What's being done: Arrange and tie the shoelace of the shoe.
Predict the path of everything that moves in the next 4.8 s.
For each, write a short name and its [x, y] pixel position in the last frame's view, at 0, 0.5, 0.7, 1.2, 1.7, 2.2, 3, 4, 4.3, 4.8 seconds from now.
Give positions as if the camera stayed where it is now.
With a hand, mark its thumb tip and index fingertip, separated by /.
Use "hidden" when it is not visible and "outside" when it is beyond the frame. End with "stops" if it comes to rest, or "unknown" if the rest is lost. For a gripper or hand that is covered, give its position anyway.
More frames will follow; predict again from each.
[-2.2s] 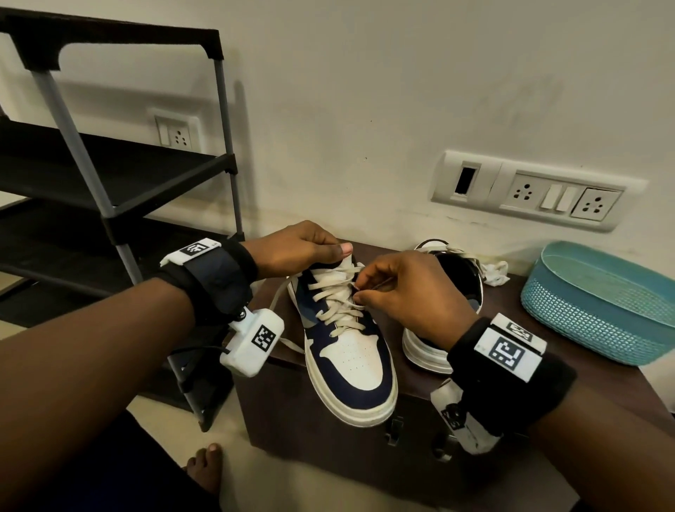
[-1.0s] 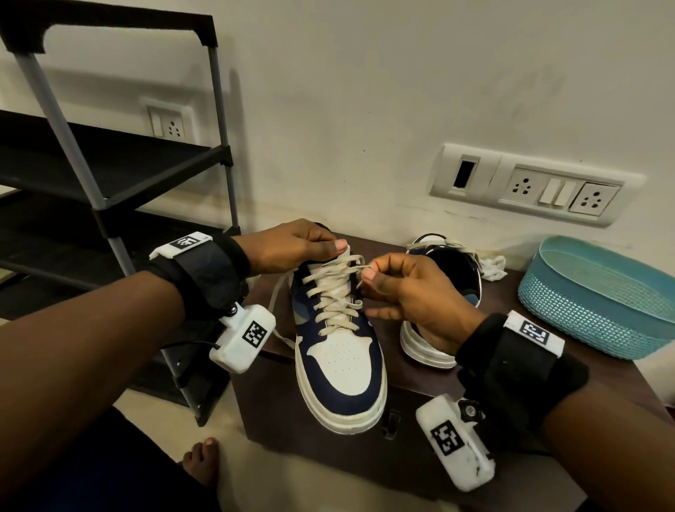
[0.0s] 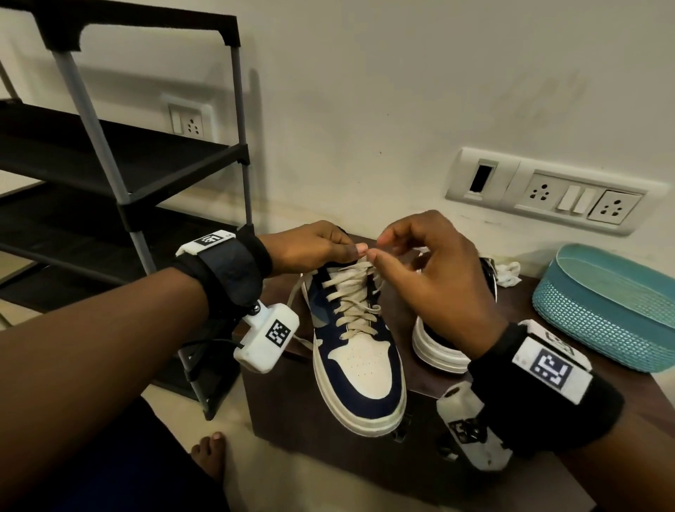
left hand: [363, 248]/[344, 274] [360, 251]/[341, 276] [364, 246]/[345, 274] [361, 253]/[342, 275] [366, 253]/[336, 274] [366, 248]/[337, 275] [369, 251]/[338, 277] [371, 248]/[335, 274] [370, 249]/[337, 276] [362, 248]/[327, 276]
right hand: [370, 252]/[378, 244] [344, 290]/[344, 298] [356, 268]/[355, 282] [330, 296]/[350, 305] [364, 247]/[360, 254] [374, 284]/[379, 291] [381, 268]/[379, 274] [401, 246]/[393, 259] [378, 273]/[381, 287] [386, 262]/[376, 270]

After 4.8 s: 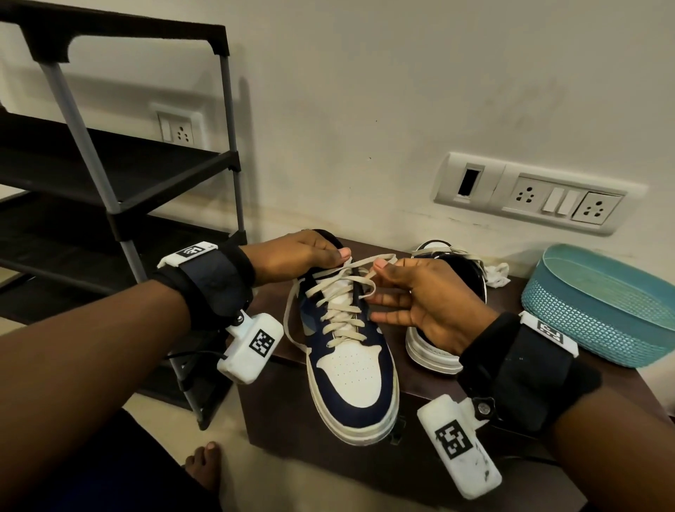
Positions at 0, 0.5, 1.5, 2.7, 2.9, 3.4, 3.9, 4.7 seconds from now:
navy and white sneaker: [348, 346] [360, 322] [351, 326] [350, 326] [351, 326] [329, 372] [324, 379] [349, 359]
cream shoelace: [341, 300] [352, 281] [344, 281] [342, 283] [334, 281] [323, 318] [317, 325] [341, 301]
left hand: [353, 253]/[320, 281] [348, 235]/[329, 272] [343, 234]/[329, 269] [336, 239]/[339, 272] [333, 229]/[319, 264] [340, 256]/[314, 291] [332, 259]/[307, 294] [336, 240]/[318, 279]
right hand: [378, 266]/[368, 274] [386, 245]/[396, 239] [348, 275]/[342, 278] [331, 275]/[332, 283] [349, 266]/[343, 271] [378, 290]/[366, 273] [369, 272]/[366, 280] [455, 223]/[447, 229]

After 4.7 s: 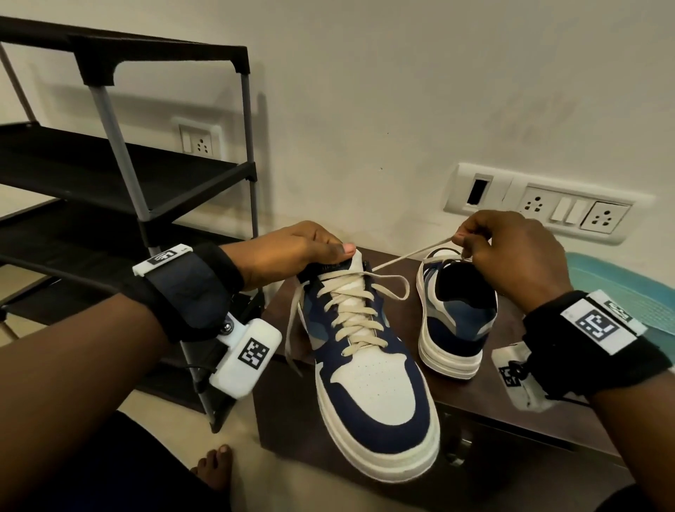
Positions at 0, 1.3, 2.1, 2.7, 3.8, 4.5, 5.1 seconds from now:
navy and white sneaker: [364, 361] [346, 267] [336, 356] [346, 353] [354, 355] [373, 351] [378, 352]
cream shoelace: [354, 306] [340, 242] [337, 306] [375, 315] stops
left hand: [352, 247]/[334, 284] [311, 215]/[313, 232] [346, 256]/[335, 283] [359, 275]/[362, 262] [331, 283]/[339, 281] [334, 286]/[346, 284] [381, 271]/[357, 286]
right hand: [464, 231]/[457, 237] [266, 402]/[282, 408] [383, 267]/[374, 261] [365, 274]/[378, 286] [373, 267]/[358, 265] [360, 276]/[349, 271] [398, 276]/[388, 278]

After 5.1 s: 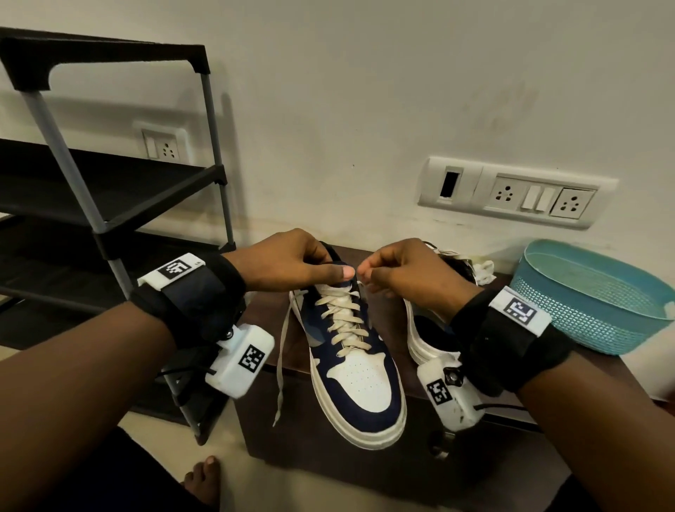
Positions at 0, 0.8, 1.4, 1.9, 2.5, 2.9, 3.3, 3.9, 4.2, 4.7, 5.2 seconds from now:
navy and white sneaker: [352, 353] [352, 315] [311, 305] [306, 330] [337, 333] [333, 339] [318, 333] stops
cream shoelace: [344, 317] [351, 280] [338, 284] [343, 279] [311, 277] [301, 274] [298, 273] [325, 227] [320, 248] [316, 248] [321, 243]
left hand: [352, 269]/[330, 286] [314, 244]/[313, 260] [311, 268]/[295, 244] [310, 270]/[335, 271] [317, 295]/[305, 304] [299, 246]/[291, 265] [273, 202]/[268, 225] [344, 238]/[355, 224] [287, 194]/[294, 206] [328, 267]/[342, 260] [332, 250]/[325, 263]
right hand: [372, 273]/[362, 276] [369, 238]/[370, 234] [302, 312]/[333, 327] [338, 294]/[359, 299] [372, 279]/[382, 293] [359, 295]/[371, 303] [413, 203]/[407, 206] [354, 135]/[340, 166] [399, 148]/[399, 178] [397, 145]/[387, 168] [408, 177]/[400, 201]

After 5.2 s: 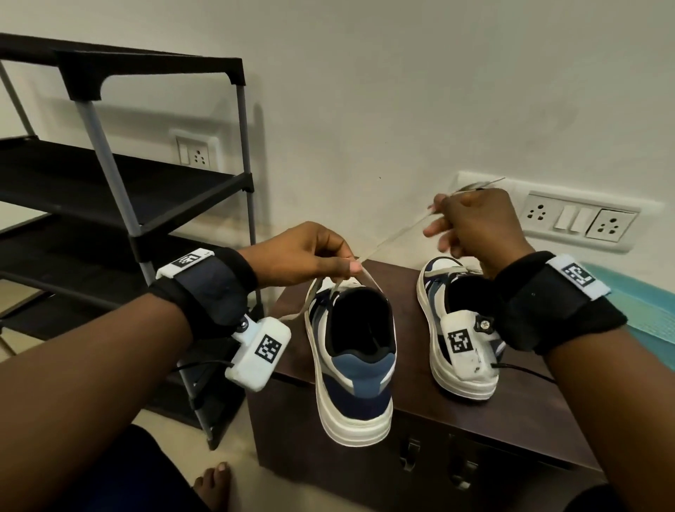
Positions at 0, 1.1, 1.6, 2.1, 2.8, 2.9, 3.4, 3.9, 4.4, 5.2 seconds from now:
cream shoelace: [359, 262] [355, 258] [359, 258] [357, 279] [336, 277] [337, 278] [339, 273] [349, 247] [349, 255] [347, 258]
left hand: [359, 264]/[350, 277] [355, 250]/[349, 260] [343, 249]/[333, 261] [318, 284]/[305, 299] [313, 262]/[309, 275] [311, 263]/[304, 276] [309, 241]/[317, 257] [337, 246]/[344, 243] [344, 267]/[341, 242] [348, 263]/[341, 253]
right hand: [440, 194]/[429, 217] [359, 264]/[366, 275] [432, 241]/[432, 255] [426, 266]/[434, 269] [367, 286]/[368, 298] [370, 281]/[371, 293] [376, 254]/[368, 266] [360, 248]/[352, 242] [353, 258]/[350, 254] [355, 251]/[357, 249]

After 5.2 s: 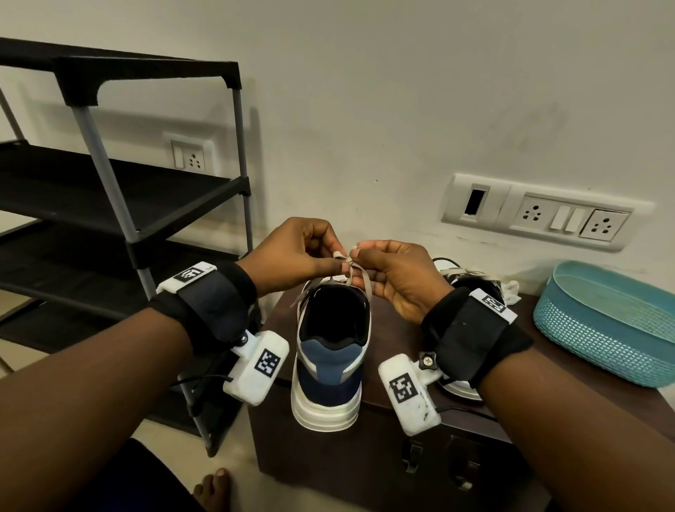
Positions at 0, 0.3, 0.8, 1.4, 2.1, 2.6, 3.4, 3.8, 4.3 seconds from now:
navy and white sneaker: [330, 350] [330, 350] [330, 350] [330, 350] [330, 350] [330, 350] [364, 321] [376, 319] [381, 296]
navy and white sneaker: [468, 317] [468, 317] [468, 317] [468, 317] [468, 317] [468, 317] [438, 328] [448, 339] [456, 304]
cream shoelace: [347, 261] [344, 263] [341, 264] [342, 268] [346, 282] [351, 285] [375, 259] stops
left hand: [348, 266]/[340, 256] [343, 258]/[337, 252] [343, 255]/[338, 251] [344, 253]/[338, 259] [306, 263]/[300, 270] [312, 280]/[304, 288] [329, 289]/[342, 291] [351, 272]/[350, 277] [348, 282]/[343, 288]
right hand: [354, 254]/[356, 251] [350, 260]/[345, 267] [340, 264]/[343, 277] [347, 260]/[359, 262] [381, 279]/[405, 300] [398, 264]/[406, 288] [434, 299]/[447, 306] [434, 302]/[451, 282] [433, 296]/[442, 300]

